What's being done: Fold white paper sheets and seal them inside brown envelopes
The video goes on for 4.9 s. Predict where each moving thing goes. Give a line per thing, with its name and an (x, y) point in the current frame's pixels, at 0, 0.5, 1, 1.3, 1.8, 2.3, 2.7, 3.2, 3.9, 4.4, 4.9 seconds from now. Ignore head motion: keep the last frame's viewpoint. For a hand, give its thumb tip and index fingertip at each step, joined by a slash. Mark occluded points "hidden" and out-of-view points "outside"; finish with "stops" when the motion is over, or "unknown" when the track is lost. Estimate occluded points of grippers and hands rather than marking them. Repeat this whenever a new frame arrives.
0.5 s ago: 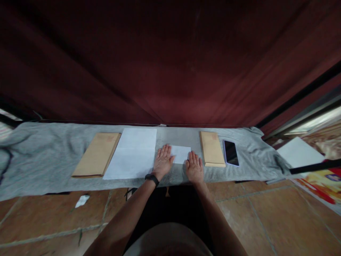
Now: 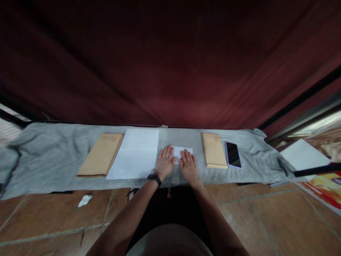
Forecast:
left hand: (175, 158)/(173, 149) (181, 162)/(182, 153) (179, 163)/(179, 153) (178, 164)/(177, 154) (176, 163)/(174, 154) (172, 158)/(171, 151) (174, 156)/(174, 151) (175, 163)/(173, 153) (173, 161)/(173, 151) (181, 166)/(181, 156) (180, 167)/(178, 156)
right hand: (181, 160)/(182, 152) (185, 161)/(187, 152) (189, 163)/(192, 154) (192, 164)/(194, 155) (184, 169)/(187, 159) (185, 169)/(188, 160) (188, 165)/(186, 157) (188, 164)/(186, 160) (182, 168)/(182, 159) (185, 164)/(183, 155) (186, 163)/(189, 154)

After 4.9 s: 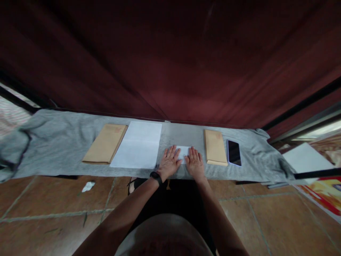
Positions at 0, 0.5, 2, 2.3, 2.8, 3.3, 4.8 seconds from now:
left hand: (180, 161)/(180, 150) (175, 160)/(175, 150) (180, 173)/(179, 159) (176, 173)/(174, 158) (181, 162)/(180, 151) (180, 160)/(181, 151) (176, 159)/(175, 148)
right hand: (187, 158)/(190, 149) (190, 159)/(194, 151) (185, 169)/(190, 159) (187, 171)/(191, 160) (187, 171)/(191, 160) (181, 159)/(181, 151) (194, 157)/(192, 157)

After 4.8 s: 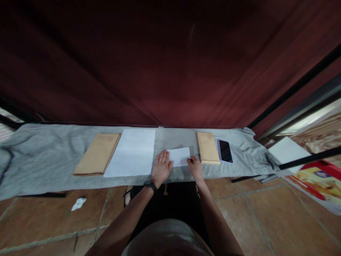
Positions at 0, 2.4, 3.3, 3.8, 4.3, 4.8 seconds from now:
right hand: (189, 159)/(187, 160) (176, 162)/(175, 154) (177, 167)/(178, 157) (182, 165)/(185, 156) (177, 171)/(179, 161) (185, 160)/(182, 160)

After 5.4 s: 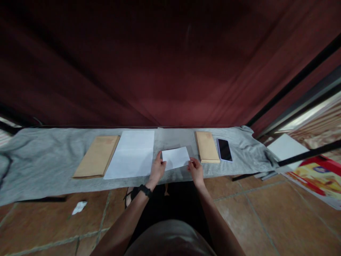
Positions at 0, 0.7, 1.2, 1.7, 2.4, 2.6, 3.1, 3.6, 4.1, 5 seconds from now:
left hand: (165, 162)/(162, 152) (172, 164)/(173, 155) (173, 167)/(170, 156) (171, 168)/(170, 157) (172, 166)/(173, 157) (172, 166)/(173, 156) (172, 163)/(169, 153) (170, 163)/(169, 153) (169, 165)/(165, 154) (171, 172)/(168, 159)
right hand: (190, 161)/(189, 159) (188, 165)/(186, 160) (186, 164)/(185, 159) (174, 164)/(173, 156) (174, 164)/(173, 156) (174, 164)/(174, 155) (181, 163)/(184, 154) (175, 161)/(175, 153) (180, 161)/(182, 152) (182, 164)/(183, 154)

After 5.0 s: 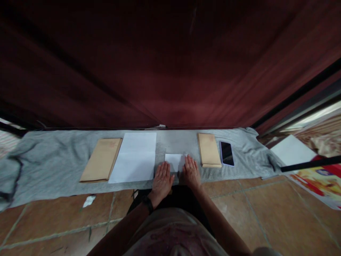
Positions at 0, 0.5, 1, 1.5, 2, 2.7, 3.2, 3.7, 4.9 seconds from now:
brown envelope: (101, 159) (101, 159) (101, 159) (101, 159) (101, 159) (101, 159) (101, 159) (101, 159) (108, 163)
left hand: (173, 176)/(171, 164) (174, 169)/(170, 158) (172, 170)/(170, 159) (172, 182)/(170, 169) (172, 185)/(169, 172) (171, 182)/(170, 172) (171, 184)/(169, 173) (131, 168)/(126, 159) (102, 173)/(104, 171)
right hand: (184, 168)/(185, 158) (185, 172)/(186, 162) (177, 175)/(176, 164) (185, 176)/(184, 165) (178, 176)/(176, 166) (171, 169)/(169, 161) (169, 169)/(168, 161) stops

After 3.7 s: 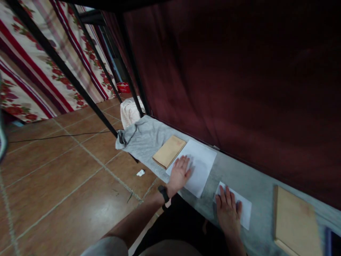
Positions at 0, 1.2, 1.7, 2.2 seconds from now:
brown envelope: (169, 151) (177, 155) (203, 176) (203, 183)
left hand: (189, 170)/(188, 160) (172, 160)/(172, 160) (203, 188)/(207, 188) (210, 200)/(205, 195)
right hand: (219, 202)/(219, 188) (220, 200)/(220, 188) (221, 197)/(215, 188) (225, 200)/(219, 196)

